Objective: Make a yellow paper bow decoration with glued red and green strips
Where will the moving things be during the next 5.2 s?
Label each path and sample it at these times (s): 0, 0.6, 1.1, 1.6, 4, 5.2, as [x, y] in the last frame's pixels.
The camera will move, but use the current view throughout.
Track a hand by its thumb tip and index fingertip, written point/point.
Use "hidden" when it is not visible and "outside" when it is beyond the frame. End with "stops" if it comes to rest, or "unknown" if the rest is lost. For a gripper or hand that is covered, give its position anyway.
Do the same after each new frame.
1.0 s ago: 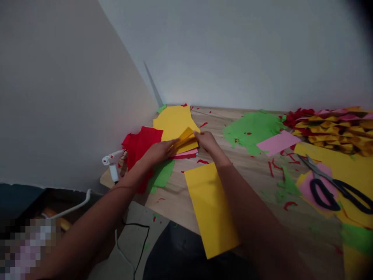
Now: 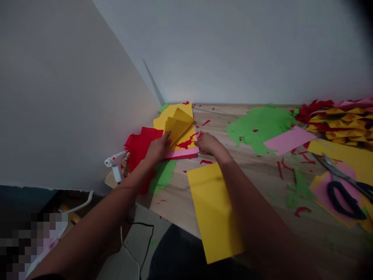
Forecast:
pink paper sheet: [185, 152] [182, 150] [193, 124] [276, 185] [261, 222] [261, 222]
bunch of large yellow paper sheets: [178, 128] [177, 127] [157, 119] [237, 154] [281, 238] [281, 238]
large yellow paper sheet: hidden hidden [162, 136] [162, 136] [154, 140] [158, 138]
left hand: [170, 141]/[168, 133] [177, 147]/[178, 139] [159, 130]/[163, 124] [249, 180]/[266, 173] [175, 160]/[178, 148] [182, 158]/[184, 145]
right hand: [197, 143]/[197, 143] [189, 144]/[191, 147] [211, 108]/[209, 106] [290, 188]/[289, 182] unknown

